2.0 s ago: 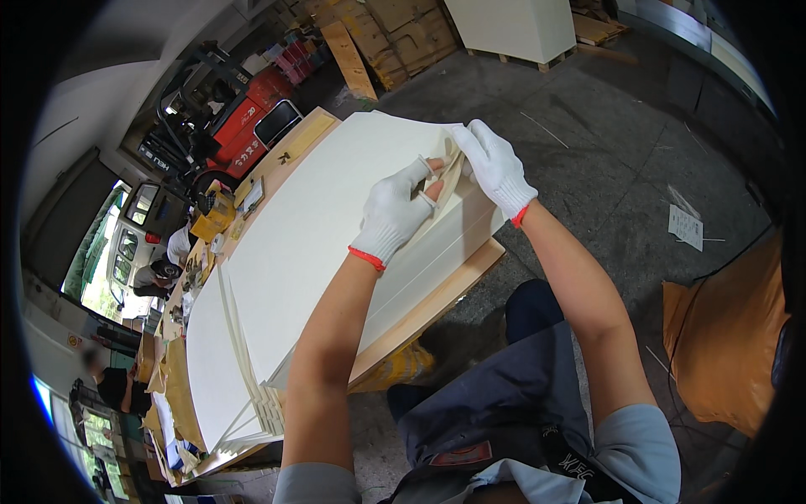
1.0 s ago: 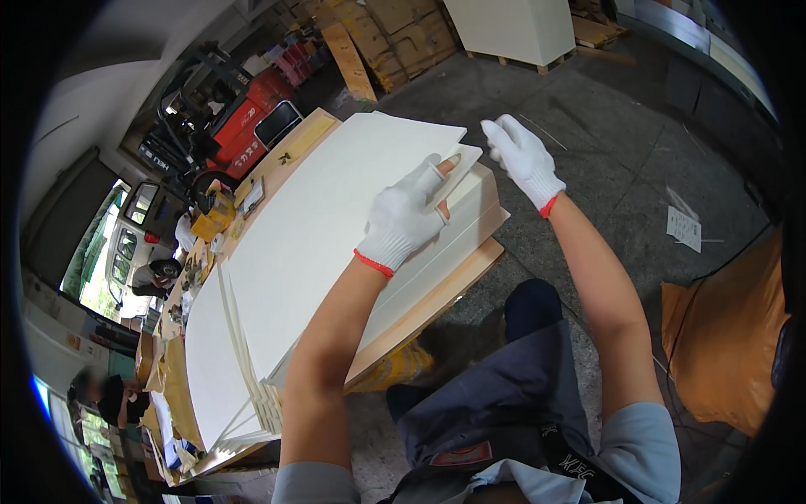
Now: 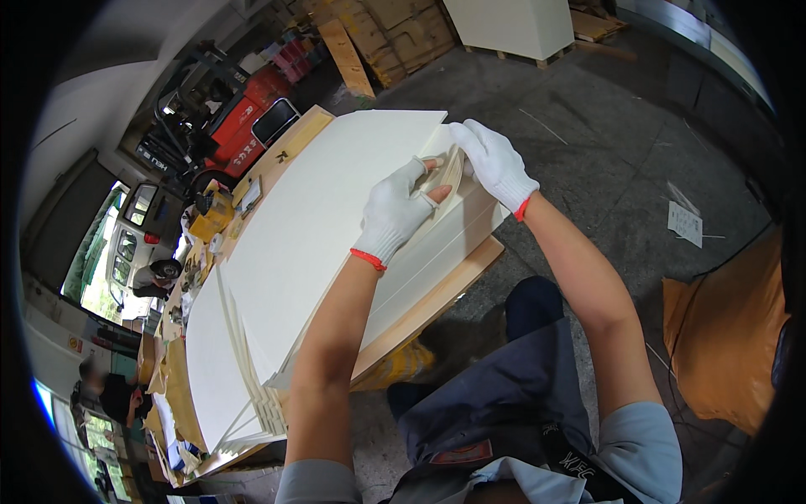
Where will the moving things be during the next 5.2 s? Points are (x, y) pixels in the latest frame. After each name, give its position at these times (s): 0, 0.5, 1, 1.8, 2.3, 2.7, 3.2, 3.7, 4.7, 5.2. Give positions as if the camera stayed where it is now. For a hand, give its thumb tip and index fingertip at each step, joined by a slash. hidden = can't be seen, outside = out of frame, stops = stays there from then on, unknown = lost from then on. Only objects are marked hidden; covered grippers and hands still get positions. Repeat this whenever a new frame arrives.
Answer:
batch of large white paper sheets: (315, 210) (316, 209) (316, 209) (317, 209) (318, 209) (312, 212) (310, 233) (370, 312) (210, 365) (207, 350)
left hand: (441, 186)/(429, 165) (435, 180)/(432, 162) (438, 181)/(431, 161) (437, 178)/(439, 161) (449, 189)/(441, 166) (447, 189)/(450, 156) (367, 331)/(376, 320) (308, 369)/(333, 356) (219, 416)/(222, 409) (214, 427)/(200, 436)
right hand: (457, 126)/(463, 149) (458, 129)/(458, 142) (459, 129)/(459, 141) (458, 130)/(461, 144) (460, 130)/(462, 143) (476, 123)/(474, 124) (372, 224)/(366, 225) (560, 266)/(544, 271) (238, 358)/(254, 357) (356, 375)/(351, 351)

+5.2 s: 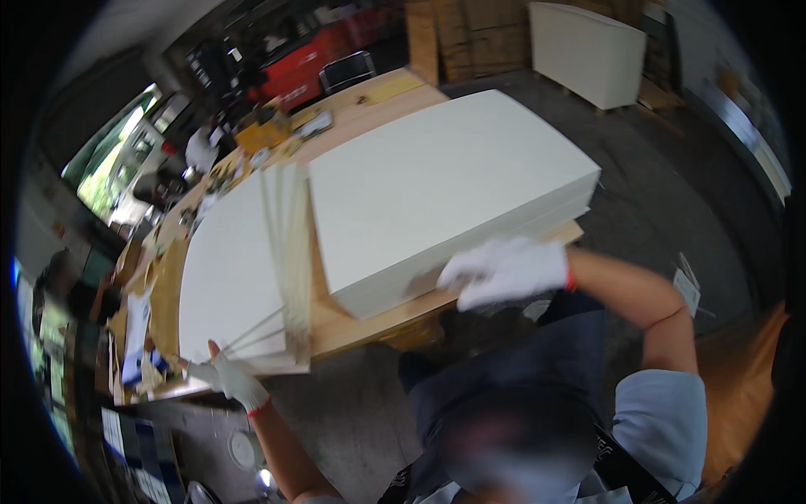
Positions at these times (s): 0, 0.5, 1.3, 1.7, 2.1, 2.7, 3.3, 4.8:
batch of large white paper sheets: (435, 176) (435, 176) (424, 157) (427, 156) stops
left hand: (211, 341)/(187, 348) (503, 173)/(510, 151) (541, 165)/(538, 150) (549, 169)/(540, 148) (548, 157)/(545, 140) (549, 161)/(546, 142) (551, 161)/(547, 143) (558, 178)/(562, 152)
right hand: (461, 299)/(447, 279) (586, 181)/(591, 173) (566, 126)/(568, 145) (579, 128)/(573, 149) (578, 129)/(572, 149) (576, 130)/(570, 148) (576, 138)/(577, 153) (589, 140)/(588, 155)

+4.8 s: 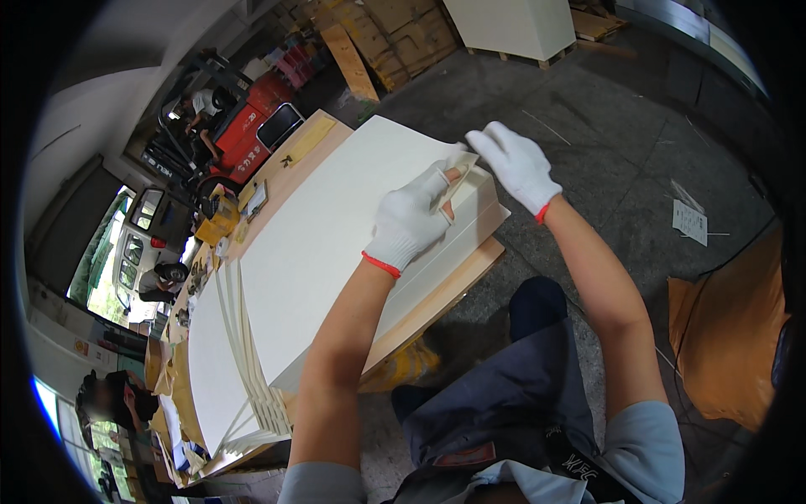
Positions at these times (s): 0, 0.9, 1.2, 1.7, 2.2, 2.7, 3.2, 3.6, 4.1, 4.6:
left hand: (449, 201)/(447, 166) (440, 186)/(432, 165) (446, 192)/(433, 171) (444, 189)/(434, 169) (442, 186)/(435, 165) (453, 193)/(442, 169) (442, 186)/(443, 165) (445, 190)/(453, 167) (458, 199)/(457, 179) (452, 202)/(452, 176)
right hand: (475, 136)/(488, 150) (451, 133)/(462, 160) (457, 136)/(467, 159) (459, 136)/(467, 158) (458, 137)/(465, 158) (459, 138)/(467, 157) (459, 134)/(466, 158) (482, 171)/(496, 171) (479, 157)/(489, 168) (476, 178)/(494, 176)

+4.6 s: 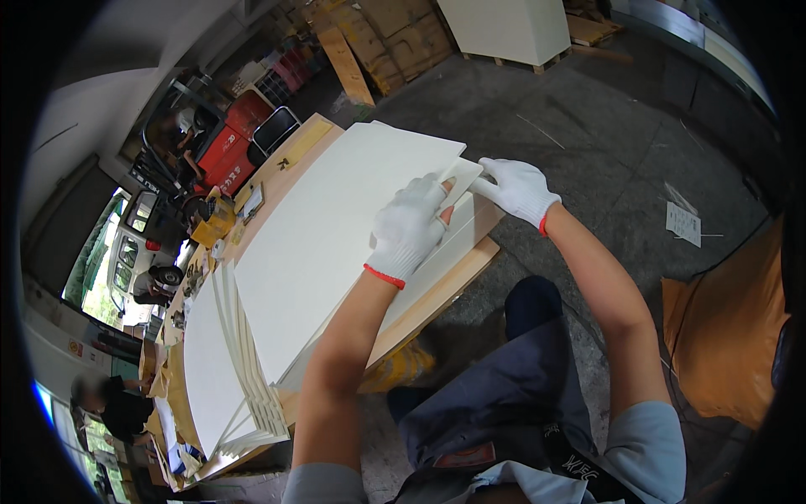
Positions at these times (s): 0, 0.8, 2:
left hand: (447, 205)/(446, 180) (443, 195)/(431, 173) (429, 188)/(432, 173)
right hand: (469, 181)/(488, 179) (454, 144)/(456, 160) (455, 146)/(455, 158)

